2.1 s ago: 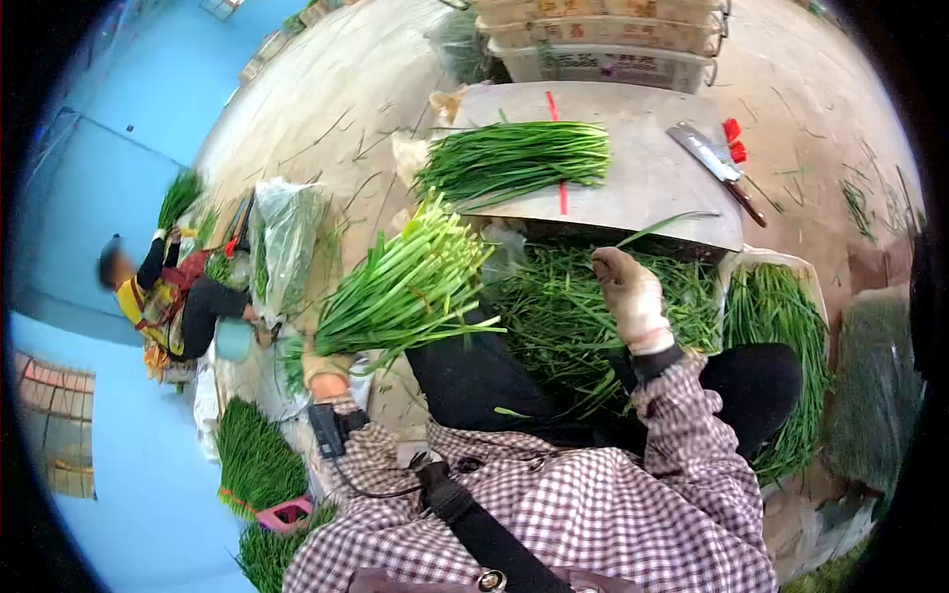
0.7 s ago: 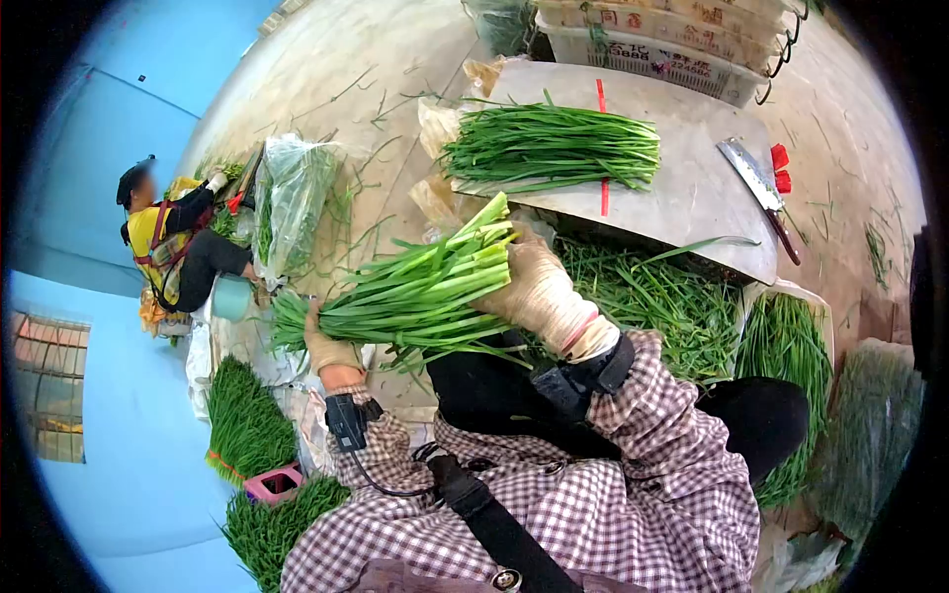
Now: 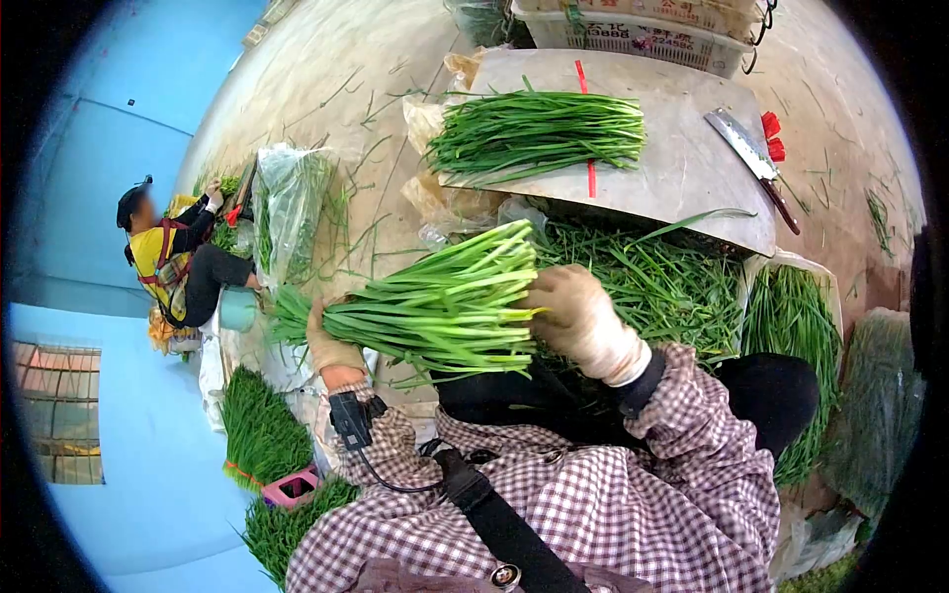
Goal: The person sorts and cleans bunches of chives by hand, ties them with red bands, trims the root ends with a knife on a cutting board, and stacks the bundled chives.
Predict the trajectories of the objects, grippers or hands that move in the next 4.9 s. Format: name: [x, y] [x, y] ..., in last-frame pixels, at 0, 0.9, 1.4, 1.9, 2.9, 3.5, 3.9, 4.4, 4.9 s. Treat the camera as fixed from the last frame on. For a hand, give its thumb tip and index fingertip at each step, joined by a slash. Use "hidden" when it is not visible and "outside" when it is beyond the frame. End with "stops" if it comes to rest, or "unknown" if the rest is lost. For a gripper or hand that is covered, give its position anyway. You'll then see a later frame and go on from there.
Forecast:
bunch of green chives: [423, 308] [411, 313] [401, 309] [401, 318] [410, 318] [359, 332] [379, 327] [394, 312] [386, 317]
left hand: [311, 301]/[327, 302] [318, 311]/[330, 311] [324, 315]/[341, 307] [314, 315]/[326, 315] [297, 315]/[311, 318] [260, 340]/[260, 326] [258, 338]/[272, 338] [300, 322]/[309, 326] [305, 321]/[315, 323]
right hand: [535, 315]/[534, 304] [490, 283]/[488, 267] [508, 307]/[481, 280] [476, 317]/[461, 263] [513, 306]/[506, 288] [457, 326]/[464, 287] [603, 303]/[606, 293] [475, 341]/[448, 274] [454, 335]/[428, 326]

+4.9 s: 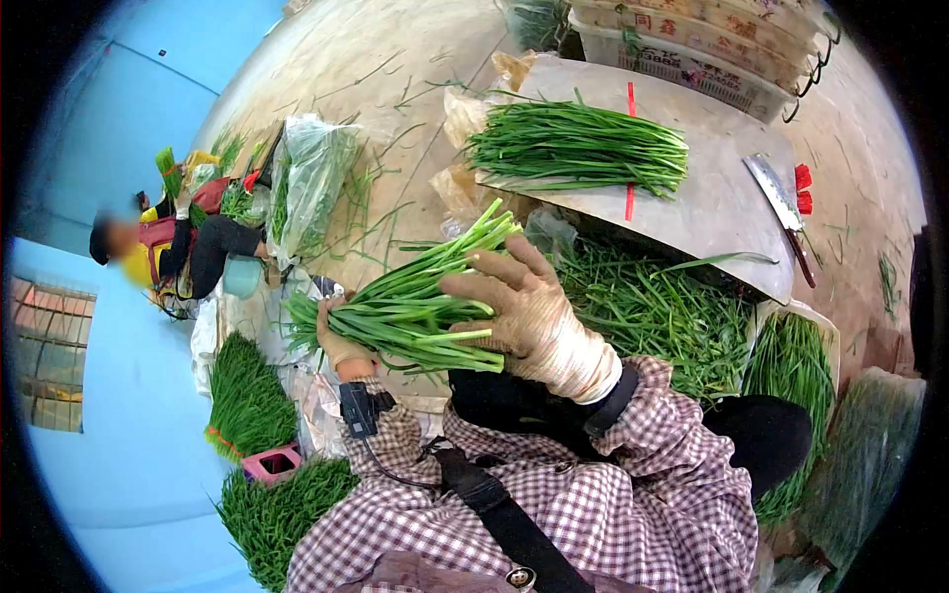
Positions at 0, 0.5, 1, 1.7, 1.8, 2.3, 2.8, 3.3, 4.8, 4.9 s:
bunch of green chives: [408, 308] [424, 300] [429, 297] [428, 297] [426, 296] [418, 299] [388, 315] [429, 316] [392, 412] [431, 414]
left hand: [322, 301]/[333, 304] [332, 300]/[347, 299] [335, 299]/[354, 291] [340, 298]/[364, 290] [342, 299]/[365, 291] [350, 299]/[376, 290] [255, 273]/[257, 265] [136, 317]/[104, 262] unknown
right hand: [493, 341]/[470, 328] [639, 306]/[632, 282] [603, 281]/[605, 268] [526, 272]/[528, 236] [525, 265]/[518, 244] [539, 313]/[542, 297] [695, 321]/[702, 279] [719, 307]/[718, 286] [581, 328]/[562, 305] [591, 312]/[585, 299]

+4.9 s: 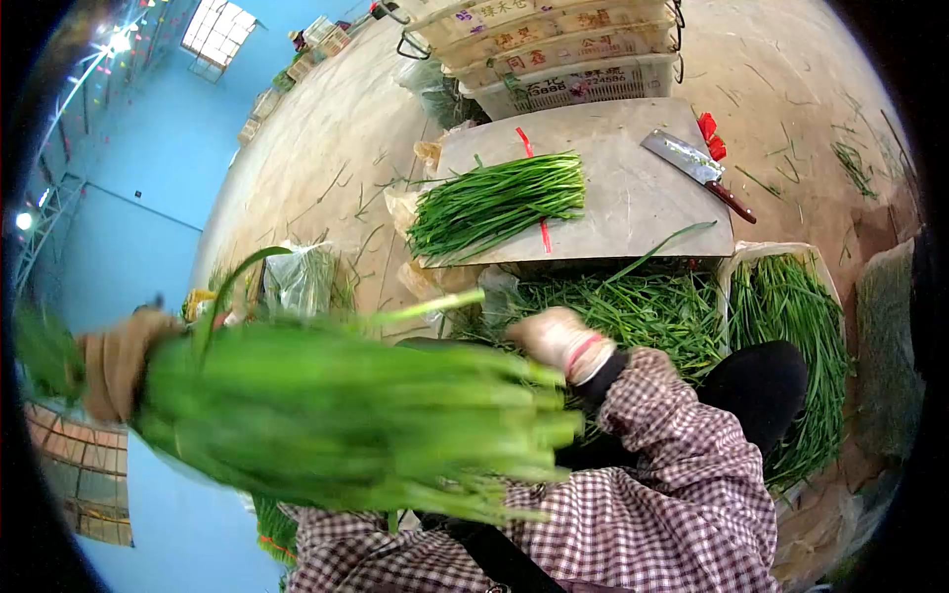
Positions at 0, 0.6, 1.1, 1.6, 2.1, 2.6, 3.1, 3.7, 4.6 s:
bunch of green chives: [319, 415] [395, 128] [441, 130] [443, 135] [457, 129] [462, 149] [443, 140] [466, 156] [454, 161]
left hand: [94, 398]/[99, 406] [307, 55]/[304, 83] [363, 38]/[367, 53] [349, 56]/[357, 67] [362, 54]/[371, 69] [353, 59]/[358, 71] [323, 56]/[334, 69] [381, 57]/[388, 71] [336, 81]/[350, 90]
right hand: [521, 343]/[517, 334] [591, 289]/[593, 263] [597, 165]/[583, 143] [613, 301]/[607, 283] [547, 229]/[568, 215] [557, 240]/[557, 240] [596, 287]/[570, 263] [583, 271]/[579, 262] [611, 237]/[572, 196]

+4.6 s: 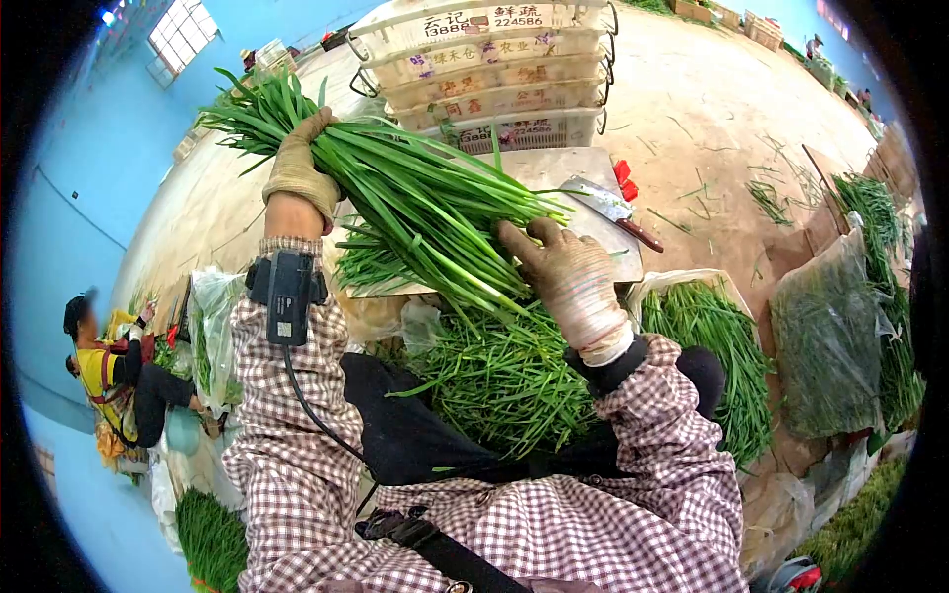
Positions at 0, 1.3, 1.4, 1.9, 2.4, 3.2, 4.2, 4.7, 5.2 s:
bunch of green chives: [408, 193] [346, 209] [336, 225] [505, 216] [557, 208] [548, 205] [600, 144] [339, 143] [390, 233]
left hand: [320, 106]/[330, 117] [238, 125]/[246, 122] [234, 127]/[244, 122] [491, 121]/[496, 136] [545, 145]/[521, 136] [562, 232]/[560, 253] [581, 232]/[563, 189] [426, 183]/[413, 151] [443, 208]/[468, 220]
right hand: [536, 260]/[506, 226] [521, 352]/[520, 339] [558, 306]/[556, 283] [581, 224]/[575, 229] [584, 219]/[595, 221] [554, 239]/[555, 237] [572, 241]/[568, 211] [416, 168]/[391, 142] [455, 217]/[422, 188]

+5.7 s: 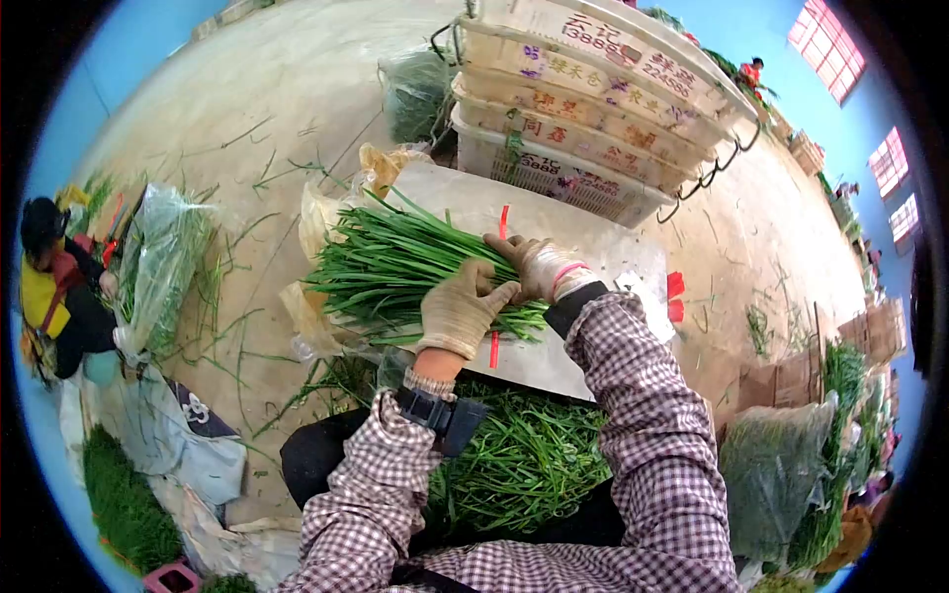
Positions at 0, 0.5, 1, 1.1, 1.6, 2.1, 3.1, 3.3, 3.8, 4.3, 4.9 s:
bunch of green chives: [415, 264] [465, 272] [468, 276] [465, 278] [457, 274] [462, 275] [463, 273] [454, 274] [444, 273] [434, 278] [435, 278]
bunch of green chives: [400, 299] [432, 289] [427, 289] [425, 292] [417, 283] [427, 283] [427, 286] [422, 288] [417, 292] [406, 300] [409, 301]
left hand: [520, 291]/[494, 267] [504, 317]/[513, 243] [494, 337]/[515, 254] [493, 331]/[514, 252] [491, 323]/[514, 251] [500, 325]/[504, 253] stops
right hand: [516, 296]/[493, 238] [552, 306]/[556, 291] [529, 342]/[532, 331] [539, 350]/[540, 344] [542, 337]/[549, 277] [556, 282]/[561, 252] [624, 297]/[615, 296] [664, 296]/[659, 291] [544, 310]/[547, 294] [688, 332]/[688, 318] [519, 386]/[536, 315]

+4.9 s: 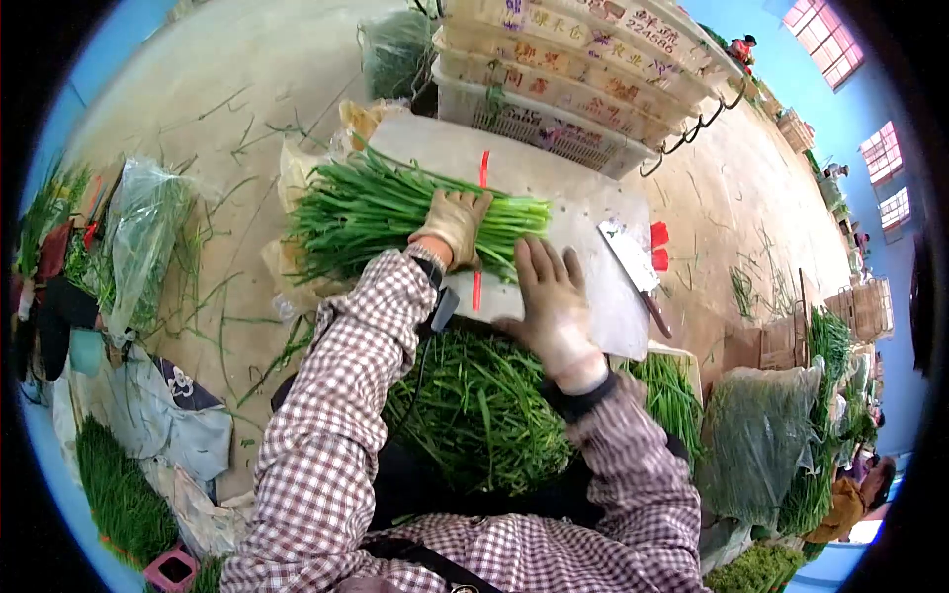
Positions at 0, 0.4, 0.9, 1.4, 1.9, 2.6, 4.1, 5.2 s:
bunch of green chives: [415, 219] [416, 216] [459, 255] [466, 251] [466, 250] [468, 262] stops
bunch of green chives: [389, 240] [395, 238] [442, 275] stops
red tie band: [479, 231] [479, 231] [479, 231] [479, 231] [532, 243] [540, 304] [543, 267] [548, 272]
left hand: [480, 267]/[483, 194] [469, 262]/[475, 202] [523, 295]/[538, 248] [528, 292]/[541, 237] [526, 288]/[535, 245] [527, 302]/[545, 244] [522, 277]/[544, 241] [530, 296]/[544, 246]
right hand: [503, 324]/[518, 247] [492, 259]/[494, 193] [557, 296]/[560, 245] [541, 250]/[531, 246] [537, 199]/[538, 186] [564, 282]/[561, 271] [536, 300]/[537, 292] [549, 318]/[557, 292]

